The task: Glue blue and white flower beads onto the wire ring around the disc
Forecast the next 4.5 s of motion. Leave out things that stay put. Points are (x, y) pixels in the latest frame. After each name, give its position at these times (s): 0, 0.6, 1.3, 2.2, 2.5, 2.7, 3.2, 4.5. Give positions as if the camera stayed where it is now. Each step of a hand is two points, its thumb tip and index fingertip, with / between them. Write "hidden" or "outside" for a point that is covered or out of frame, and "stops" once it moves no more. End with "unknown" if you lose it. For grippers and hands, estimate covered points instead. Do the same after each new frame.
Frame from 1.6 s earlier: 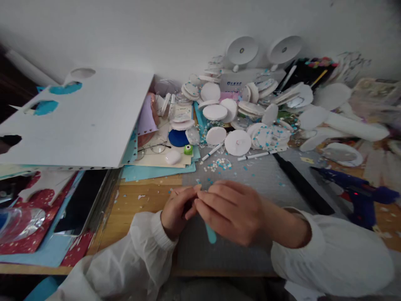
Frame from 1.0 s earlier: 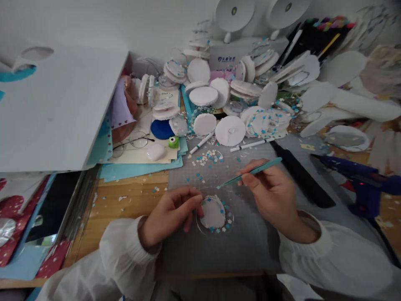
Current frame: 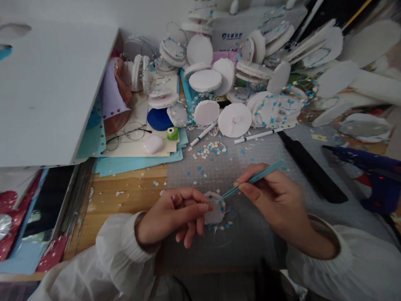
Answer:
teal tweezers: (253, 180) (250, 178) (243, 180) (241, 180) (238, 179) (240, 174) (247, 164) (249, 160)
white disc with flower-beaded wire ring: (213, 210) (212, 210) (218, 217) (218, 218) (219, 217) (218, 214) (207, 214) (200, 208)
left hand: (211, 205)/(210, 209) (211, 206)/(210, 211) (208, 204)/(212, 210) (207, 203)/(211, 212) (208, 201)/(210, 209) (207, 198)/(208, 206) (206, 193)/(199, 199) (198, 183)/(201, 191)
right hand: (238, 183)/(241, 184) (237, 181)/(240, 180) (235, 182)/(236, 180) (232, 181)/(233, 182) (233, 180)/(232, 179) (237, 175)/(235, 172) (248, 158)/(251, 165) (247, 156)/(252, 164)

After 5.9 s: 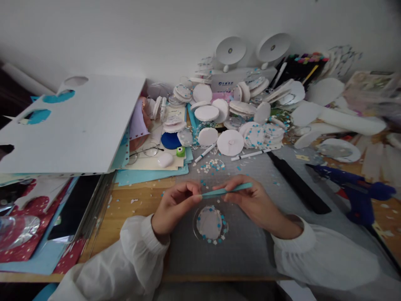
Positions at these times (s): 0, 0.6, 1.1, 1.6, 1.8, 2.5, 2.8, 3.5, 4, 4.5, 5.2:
teal tweezers: (227, 190) (249, 167) (227, 188) (229, 204) (229, 193) (232, 191) (234, 184) (226, 188) (224, 187) (229, 185) (232, 191)
white disc with flower-beaded wire ring: (210, 223) (210, 223) (200, 216) (209, 218) (210, 209) (211, 205) (206, 205) (213, 228) stops
left hand: (202, 195)/(197, 201) (190, 190)/(187, 198) (192, 186)/(196, 193) (195, 186)/(198, 194) (163, 168)/(166, 173) (196, 192)/(194, 185) (199, 193)/(199, 193) (206, 216)/(213, 205) (200, 194)/(203, 197) (198, 190)/(201, 193) (204, 200)/(204, 201)
right hand: (225, 197)/(228, 190) (248, 169)/(247, 168) (231, 184)/(228, 182) (233, 196)/(228, 198) (232, 186)/(229, 188) (237, 183)/(234, 185) (238, 177)/(235, 180) (221, 190)/(219, 189) (221, 188)/(219, 190) (226, 186)/(226, 185) (232, 190)/(234, 189)

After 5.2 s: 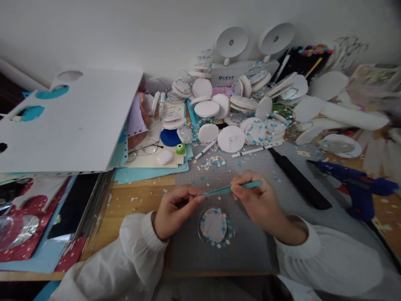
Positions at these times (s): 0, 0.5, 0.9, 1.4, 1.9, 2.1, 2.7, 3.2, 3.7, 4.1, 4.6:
teal tweezers: (233, 188) (231, 187) (232, 186) (233, 189) (239, 186) (239, 187) (239, 190) (237, 197) (237, 194) (244, 180) (244, 178)
left hand: (205, 198)/(205, 199) (204, 198)/(207, 200) (205, 196)/(207, 200) (204, 199)/(208, 201) (203, 195)/(211, 200) (207, 202)/(210, 202) (207, 202)/(212, 201) (208, 210)/(212, 216) (205, 211)/(213, 212) (202, 209)/(190, 222) (209, 208)/(196, 219)
right hand: (233, 187)/(235, 186) (233, 185)/(234, 185) (234, 183)/(234, 184) (230, 189)/(233, 190) (237, 184)/(241, 184) (237, 186)/(241, 185) (238, 189)/(240, 188) (236, 196)/(238, 196) (237, 192)/(238, 190) (247, 177)/(249, 177) (244, 176)/(247, 178)

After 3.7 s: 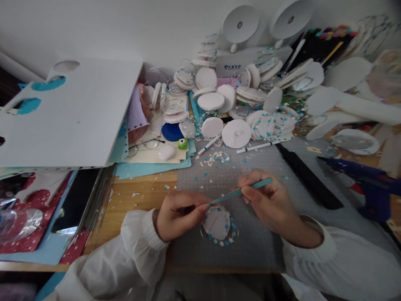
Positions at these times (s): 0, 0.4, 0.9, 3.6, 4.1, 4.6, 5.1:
teal tweezers: (242, 191) (250, 178) (251, 176) (198, 227) stops
white disc with flower-beaded wire ring: (218, 224) (218, 224) (216, 225) (219, 225) (219, 217) stops
blue hot glue gun: (370, 180) (370, 180) (370, 180) outside (270, 177) (268, 183) (268, 183)
left hand: (208, 210)/(217, 211) (205, 206)/(192, 219) (212, 206)/(198, 217) (209, 204)/(202, 221) (208, 209)/(199, 226) (211, 217)/(201, 233) (212, 218)/(202, 234)
right hand: (243, 190)/(244, 188) (254, 175)/(257, 175) (251, 173)/(254, 175) (346, 180)/(400, 184) (257, 186)/(268, 190) (257, 188)/(271, 196) (257, 189)/(274, 200)

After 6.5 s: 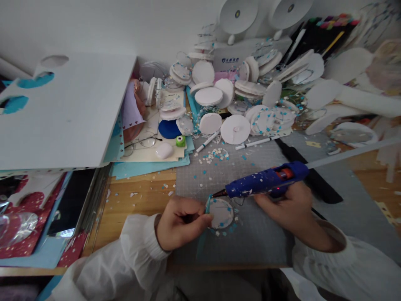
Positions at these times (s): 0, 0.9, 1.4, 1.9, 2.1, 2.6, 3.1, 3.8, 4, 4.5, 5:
teal tweezers: (204, 227) (204, 227) (204, 227) (204, 227) (204, 227) (204, 227) (278, 174) (263, 179) (264, 182) (268, 183) (264, 182)
blue hot glue gun: (268, 181) hidden hidden (379, 178) stops
left hand: (212, 216)/(200, 234) (210, 213)/(204, 231) (206, 205)/(204, 223) (200, 199)/(202, 218) (197, 194)/(200, 214) (190, 187)/(179, 214) (202, 186)/(209, 189) (213, 195)/(214, 197) (210, 197)/(211, 195) stops

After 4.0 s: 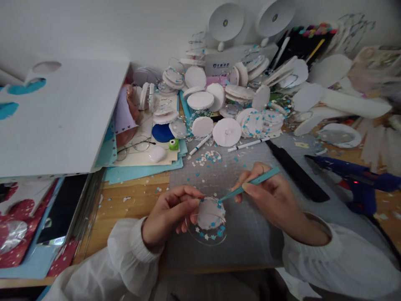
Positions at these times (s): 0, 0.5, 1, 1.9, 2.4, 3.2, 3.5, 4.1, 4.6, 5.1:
teal tweezers: (251, 184) (254, 185) (251, 184) (245, 181) (247, 183) (241, 186) (241, 182) (252, 166) (257, 165) (249, 168)
white disc with flower-beaded wire ring: (210, 217) (211, 213) (209, 212) (211, 215) (211, 215) (213, 218) (217, 222) (212, 219) (209, 213) (207, 215)
right hand: (244, 185)/(253, 188) (246, 186)/(255, 192) (243, 186)/(250, 192) (239, 181)/(244, 184) (238, 188)/(244, 188) (237, 187)/(241, 190) (240, 180)/(244, 182) (245, 164)/(248, 167) (245, 163)/(250, 167) (236, 167)/(244, 169)

